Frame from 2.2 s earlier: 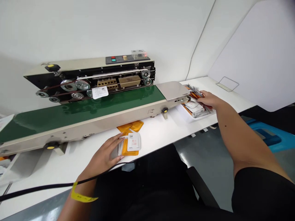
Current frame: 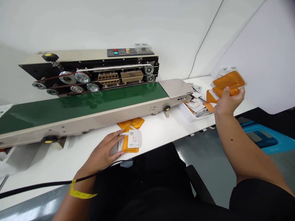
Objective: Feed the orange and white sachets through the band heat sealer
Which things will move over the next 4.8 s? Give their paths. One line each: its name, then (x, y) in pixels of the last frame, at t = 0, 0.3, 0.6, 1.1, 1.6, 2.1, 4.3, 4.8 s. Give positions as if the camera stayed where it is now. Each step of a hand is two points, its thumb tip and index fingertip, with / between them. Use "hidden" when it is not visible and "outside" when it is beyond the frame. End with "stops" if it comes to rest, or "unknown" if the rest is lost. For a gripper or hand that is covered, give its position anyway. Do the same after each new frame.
bunch of orange and white sachets: (228, 83) (183, 111) (150, 132) (151, 131) (149, 131) (150, 131) (150, 131) hidden
white sachet: hidden hidden hidden hidden hidden hidden (37, 156) (75, 157)
left hand: (123, 152)/(125, 136) (124, 153)/(126, 137) (124, 154)/(125, 138) (148, 149)/(147, 132) (81, 164)/(88, 164) (40, 163)/(41, 158) (50, 161)/(37, 158) unknown

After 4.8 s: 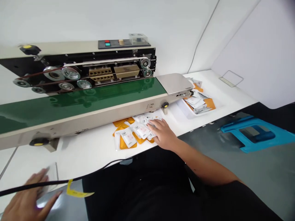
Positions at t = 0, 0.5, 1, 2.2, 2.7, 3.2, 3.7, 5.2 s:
white sachet: (68, 159) (108, 158) (114, 142) hidden hidden hidden hidden hidden
white sachet: hidden (145, 137) (199, 96) hidden hidden hidden hidden hidden
orange sachet: hidden hidden hidden hidden hidden hidden (112, 134) (149, 78)
right hand: (155, 135)/(147, 125) (143, 149)/(135, 138) (205, 105)/(201, 98) (145, 139)/(143, 124) (135, 137)/(131, 123) (136, 142)/(132, 129) (136, 142)/(132, 128) (161, 75)/(166, 73)

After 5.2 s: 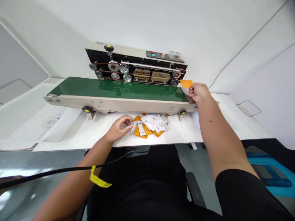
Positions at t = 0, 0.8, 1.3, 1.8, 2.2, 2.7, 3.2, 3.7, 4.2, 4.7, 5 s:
orange sachet: (186, 83) (52, 106) stops
white sachet: hidden hidden hidden hidden (145, 128) (145, 121) (181, 84) (164, 84) stops
left hand: (133, 126)/(133, 121) (140, 136)/(142, 121) (143, 136)/(146, 121) (140, 129)/(143, 126) (140, 129)/(144, 126) (135, 125)/(138, 117) (135, 123)/(137, 117) (140, 128)/(141, 117) (141, 132)/(143, 120) (141, 132)/(145, 122) (141, 131)/(146, 127)
right hand: (187, 85)/(192, 85) (156, 133)/(156, 123) (154, 134)/(153, 124) (150, 134)/(148, 124) (147, 132)/(143, 125) (151, 121)/(150, 120) (185, 86)/(186, 84) (165, 118)/(163, 111) (151, 133)/(147, 125) stops

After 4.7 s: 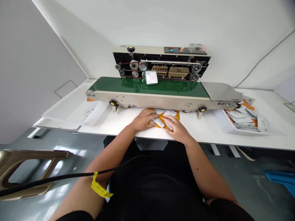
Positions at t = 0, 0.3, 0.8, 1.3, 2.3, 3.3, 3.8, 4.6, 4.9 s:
orange sachet: hidden hidden (159, 123) (162, 100) (204, 74) (112, 66) stops
white sachet: hidden hidden hidden hidden hidden hidden hidden (209, 75) (195, 77)
left hand: (156, 125)/(160, 115) (156, 124)/(161, 121) (156, 123)/(160, 121) (151, 117)/(153, 113) (153, 119)/(153, 117) (153, 118)/(156, 116) (147, 113)/(150, 111) (149, 116)/(152, 107) (149, 116)/(151, 107)
right hand: (166, 128)/(162, 118) (165, 128)/(162, 117) (166, 128)/(161, 120) (175, 105)/(174, 105) (208, 76)/(214, 77) (159, 127)/(160, 112) (164, 122)/(166, 109) (210, 81)/(212, 77) (203, 77)/(204, 76)

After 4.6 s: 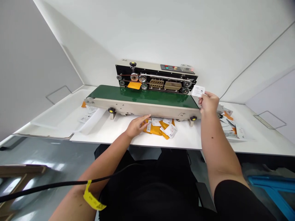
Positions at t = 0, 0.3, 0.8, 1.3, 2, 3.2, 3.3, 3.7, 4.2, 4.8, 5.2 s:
white sachet: (198, 91) (187, 91) (113, 85) (113, 85) (113, 85) (113, 85) (113, 85) (113, 85) hidden hidden hidden
orange sachet: hidden hidden hidden hidden (149, 129) (149, 121) (159, 114) (194, 91) (177, 90) stops
white sachet: hidden hidden hidden hidden hidden (141, 134) (141, 134) (141, 134) (143, 133) (143, 134) (145, 124)
left hand: (147, 124)/(150, 115) (147, 124)/(149, 116) (152, 134)/(154, 125) (151, 133)/(153, 125) (151, 134)/(153, 123) (139, 120)/(138, 119) (141, 121)/(140, 119) (146, 125)/(146, 120) (149, 130)/(149, 128) (140, 136)/(144, 133) (144, 121)/(143, 121)
right hand: (199, 96)/(200, 92) (193, 92)/(194, 91) (152, 137)/(154, 125) (155, 134)/(154, 127) (157, 133)/(156, 125) (146, 125)/(145, 123) unknown

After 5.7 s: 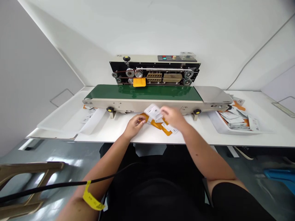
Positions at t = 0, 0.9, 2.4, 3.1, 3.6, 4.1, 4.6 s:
white sachet: (153, 112) (177, 83) (177, 83) (177, 83) (177, 83) hidden hidden
white sachet: hidden hidden (193, 96) (183, 82) stops
orange sachet: hidden (144, 119) (153, 117) (151, 113) (160, 108) (188, 81) (173, 82)
left hand: (145, 121)/(145, 120) (147, 122)/(145, 115) (152, 118)/(148, 117) (151, 114)/(152, 111) (155, 123)/(154, 119) (157, 127)/(159, 119) (158, 127)/(159, 123)
right hand: (162, 111)/(161, 113) (174, 108)/(171, 104) (195, 100)/(192, 101) (189, 87)/(188, 88) (165, 110)/(166, 109) (193, 83)/(195, 82) (162, 131)/(160, 121)

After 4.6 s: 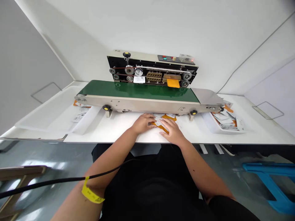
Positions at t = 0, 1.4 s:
left hand: (157, 127)/(158, 123) (149, 113)/(146, 112)

